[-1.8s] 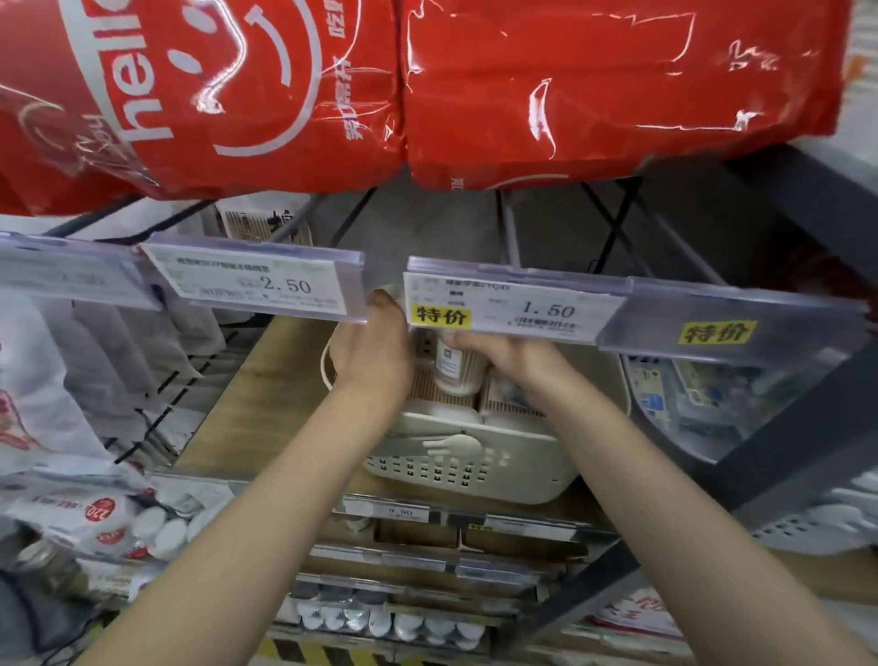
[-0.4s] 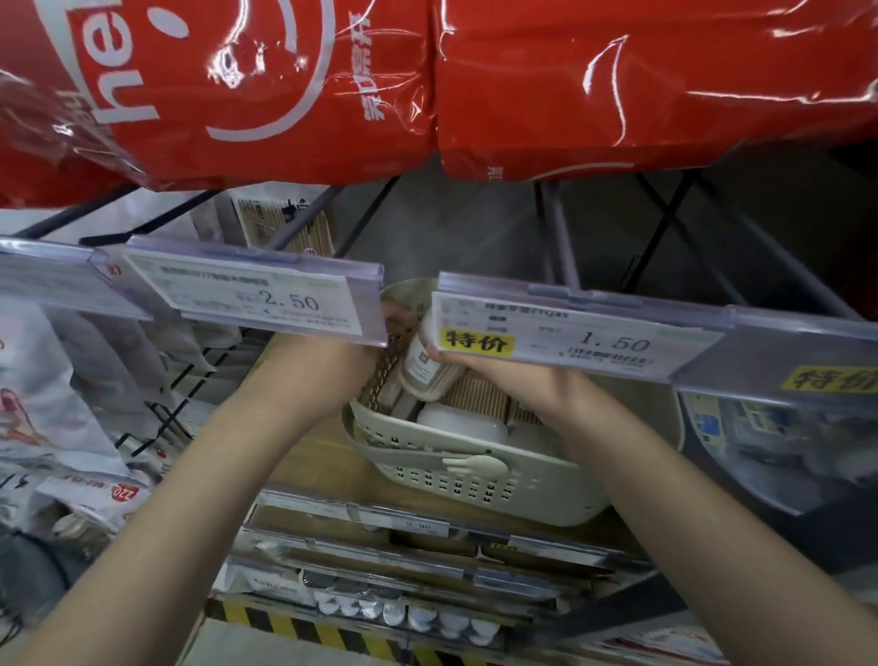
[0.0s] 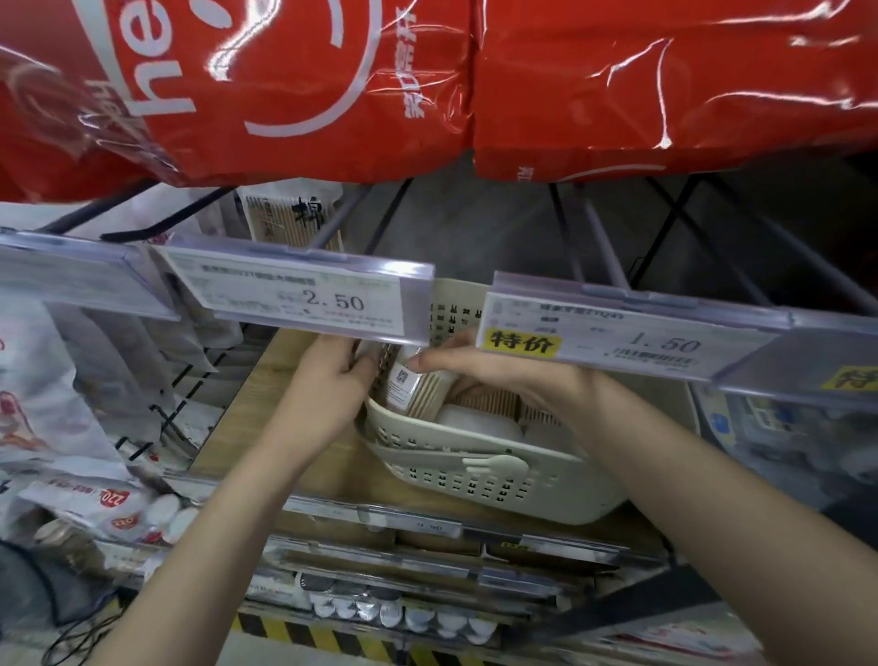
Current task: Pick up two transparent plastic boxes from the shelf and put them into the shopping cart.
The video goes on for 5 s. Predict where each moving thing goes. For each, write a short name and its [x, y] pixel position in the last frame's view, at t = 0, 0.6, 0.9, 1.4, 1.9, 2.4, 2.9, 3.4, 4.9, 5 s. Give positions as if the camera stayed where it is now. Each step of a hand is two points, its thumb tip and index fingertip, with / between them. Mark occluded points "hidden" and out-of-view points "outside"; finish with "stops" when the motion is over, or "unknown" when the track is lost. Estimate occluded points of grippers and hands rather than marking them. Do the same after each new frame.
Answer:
left hand: [375, 353]/[392, 329] [371, 354]/[398, 319] [375, 348]/[396, 322] [397, 364]/[407, 326] outside outside outside outside outside outside
right hand: [404, 364]/[407, 358] [401, 416]/[392, 374] [409, 398]/[408, 381] [502, 395]/[506, 369] outside outside outside outside outside outside

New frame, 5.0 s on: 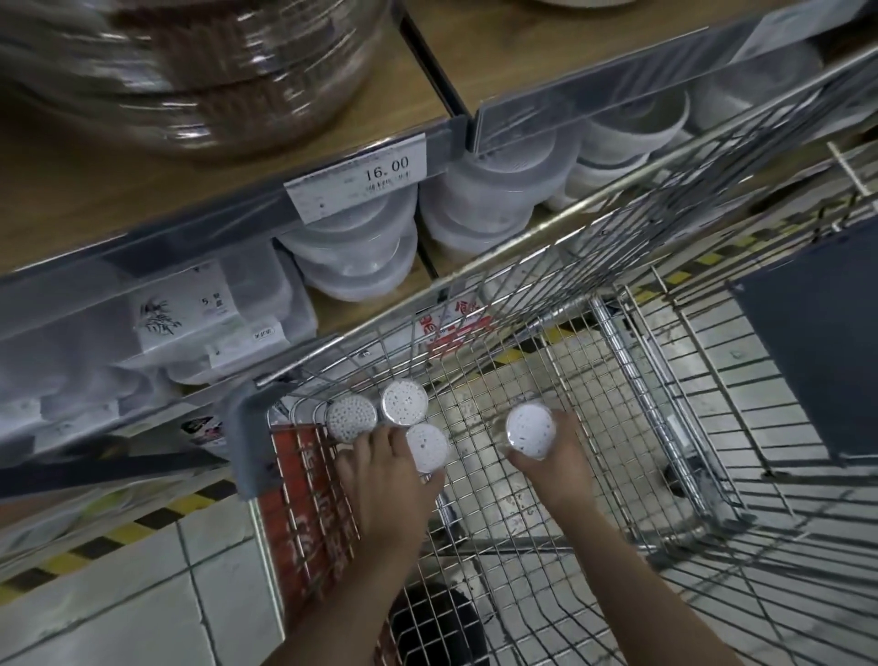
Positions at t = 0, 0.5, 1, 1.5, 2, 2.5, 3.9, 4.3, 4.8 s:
clear round cotton swab box: [424, 449] [392, 561] hidden hidden hidden hidden hidden hidden hidden
clear round cotton swab box: [528, 430] [629, 518] hidden hidden hidden hidden hidden hidden hidden
left hand: [445, 463]/[400, 429] [435, 600]/[368, 519] unknown
right hand: [501, 447]/[544, 413] [578, 545]/[654, 451] unknown

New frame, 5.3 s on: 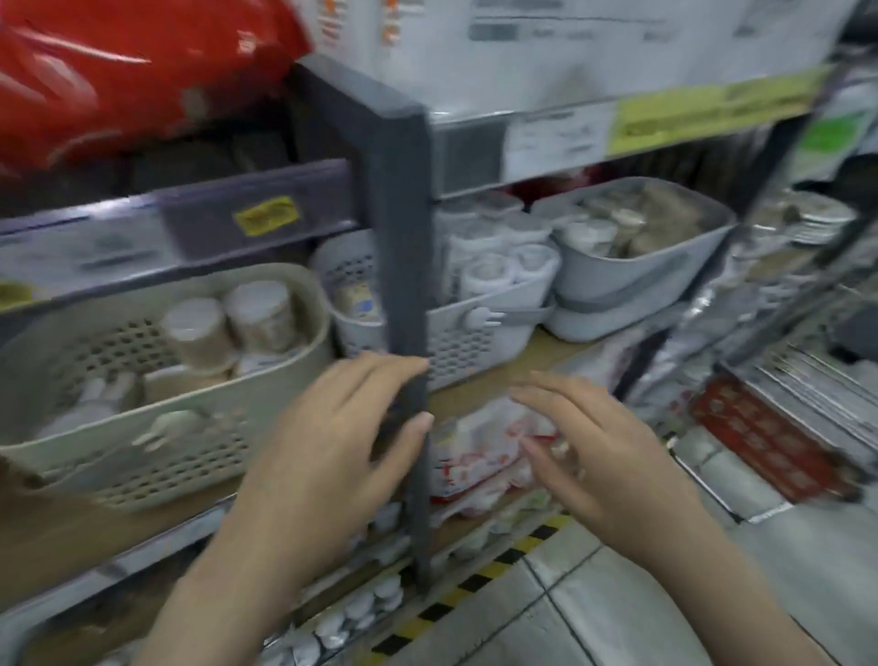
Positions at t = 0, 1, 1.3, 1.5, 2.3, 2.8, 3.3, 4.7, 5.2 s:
clear round cotton swab box: hidden hidden [736, 414] [736, 414] [736, 414] [731, 419] [811, 373] [821, 630] [236, 513]
clear round cotton swab box: hidden [726, 394] [726, 394] [726, 394] [726, 394] [723, 396] [817, 341] [773, 495] [381, 407]
left hand: [430, 414]/[429, 366] [803, 396]/[797, 388] [870, 360]/[861, 357] [868, 365]/[859, 364] [767, 412]/[746, 405] [745, 425]/[718, 418] [827, 377]/[801, 374] [858, 638]/[712, 612] [258, 531]/[173, 514]
right hand: [519, 436]/[505, 396] outside outside outside [769, 398]/[754, 385] [731, 408]/[715, 388] [820, 352]/[815, 335] [803, 494]/[705, 467] [404, 441]/[372, 359]

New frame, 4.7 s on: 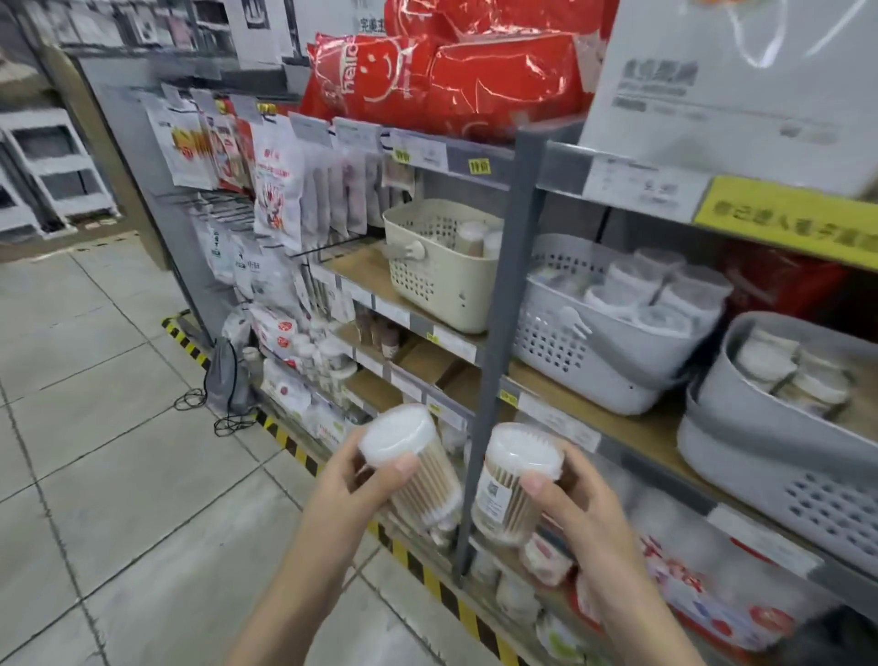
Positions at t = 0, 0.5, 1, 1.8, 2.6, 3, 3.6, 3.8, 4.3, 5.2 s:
clear round cotton swab box: [413, 467] [375, 250] [429, 207] [464, 242] [437, 218] [444, 231] [432, 215] stops
clear round cotton swab box: [516, 483] [432, 253] [458, 211] [477, 243] [444, 216] [452, 231] stops
left hand: [405, 451]/[403, 411] [365, 236]/[368, 232] [427, 201]/[423, 185] [453, 237]/[456, 225] [428, 207]/[431, 194] [431, 216]/[436, 199] [423, 214]/[430, 201] [435, 237]/[446, 232] outside outside
right hand: [512, 473]/[510, 430] [418, 260]/[452, 239] [438, 214]/[476, 197] [463, 237]/[497, 230] [436, 218]/[452, 200] [453, 233]/[469, 208] [446, 219]/[463, 203] [451, 252]/[467, 248] outside outside

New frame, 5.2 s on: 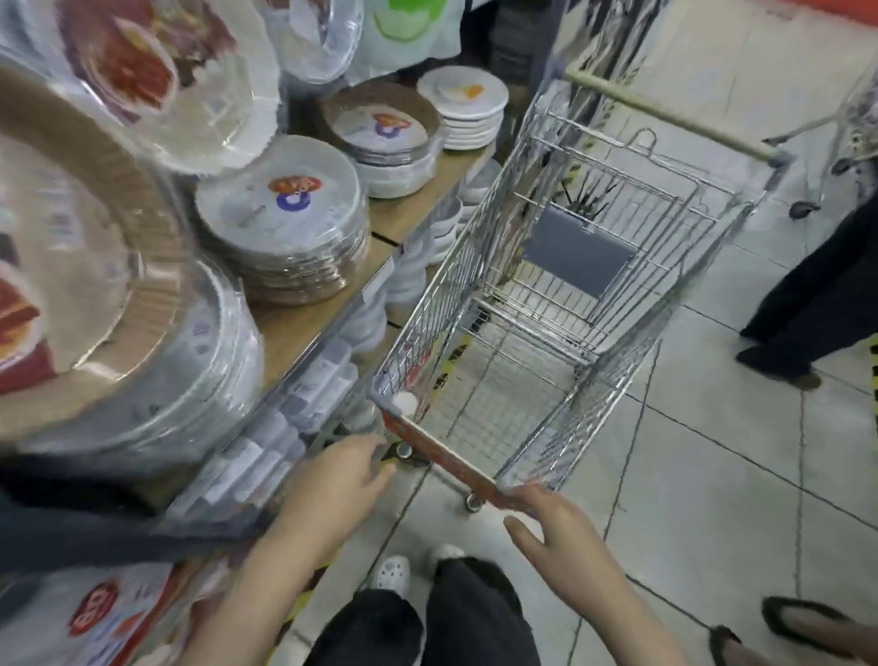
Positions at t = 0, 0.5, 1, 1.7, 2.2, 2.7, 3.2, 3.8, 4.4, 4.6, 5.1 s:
clear round cotton swab box: [403, 404] [403, 404] [401, 406] [401, 426] hidden hidden hidden hidden hidden hidden hidden
left hand: [396, 451]/[390, 426] [406, 392]/[369, 367] [406, 401]/[365, 369] [324, 538]/[309, 523] unknown
right hand: [502, 506]/[493, 486] [438, 414]/[437, 397] [403, 425]/[400, 394] [406, 457]/[392, 401] unknown

